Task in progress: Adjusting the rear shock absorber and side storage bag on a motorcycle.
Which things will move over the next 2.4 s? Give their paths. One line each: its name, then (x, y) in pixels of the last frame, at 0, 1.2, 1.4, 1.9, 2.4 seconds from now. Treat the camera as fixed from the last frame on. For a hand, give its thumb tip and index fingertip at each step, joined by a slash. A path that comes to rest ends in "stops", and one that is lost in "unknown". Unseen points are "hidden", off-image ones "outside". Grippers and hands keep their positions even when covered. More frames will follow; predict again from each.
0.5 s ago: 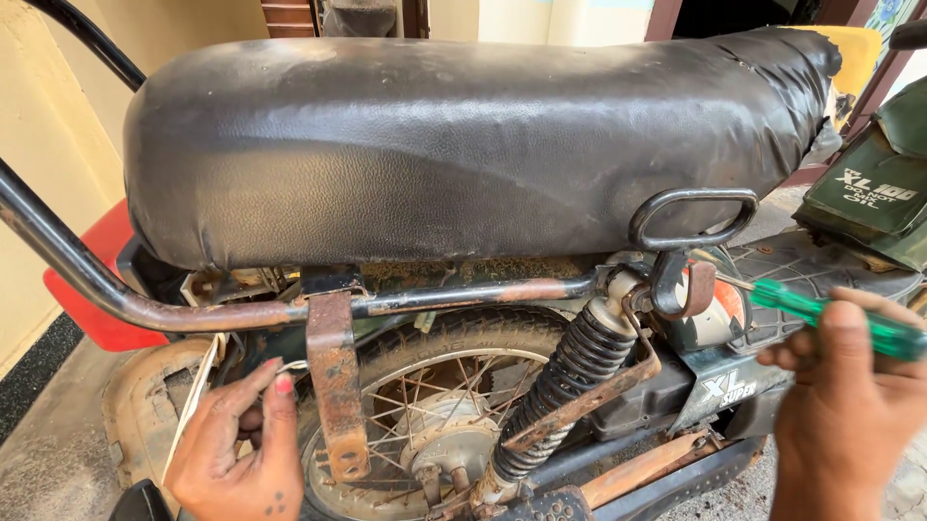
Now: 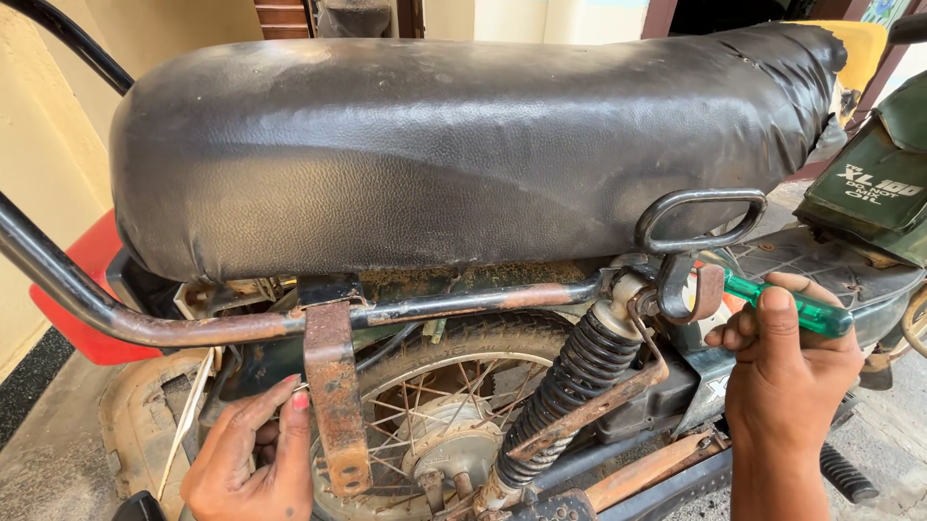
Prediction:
green-handled screwdriver: (753, 292) (725, 281) (725, 285) (707, 305) (698, 307)
small metal screw: (301, 386) (312, 393) (314, 392) (320, 392) hidden
left hand: (299, 398)/(287, 379) (309, 402)/(299, 387) (309, 402)/(300, 387) (316, 402)/(302, 379) (329, 407)/(319, 385)
right hand: (775, 292)/(767, 285) (738, 276)/(727, 262) (731, 283)/(724, 264) (698, 306)/(704, 289) (683, 309)/(697, 291)

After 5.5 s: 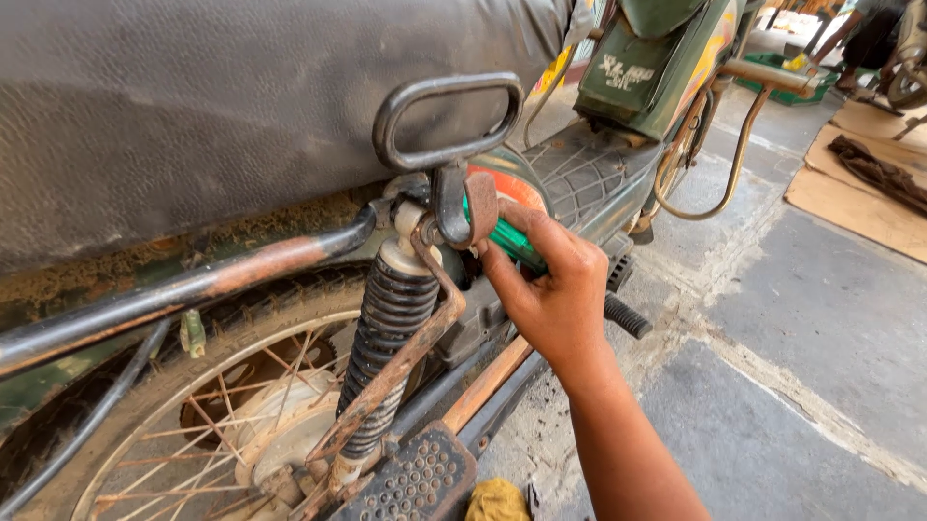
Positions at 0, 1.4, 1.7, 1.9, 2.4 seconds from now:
green-handled screwdriver: (495, 229) (502, 233) (507, 237) (512, 231) (575, 229)
right hand: (486, 242)/(495, 203) (488, 245)/(498, 207) (493, 248)/(504, 210) (509, 249)/(522, 216) (581, 256)/(593, 217)

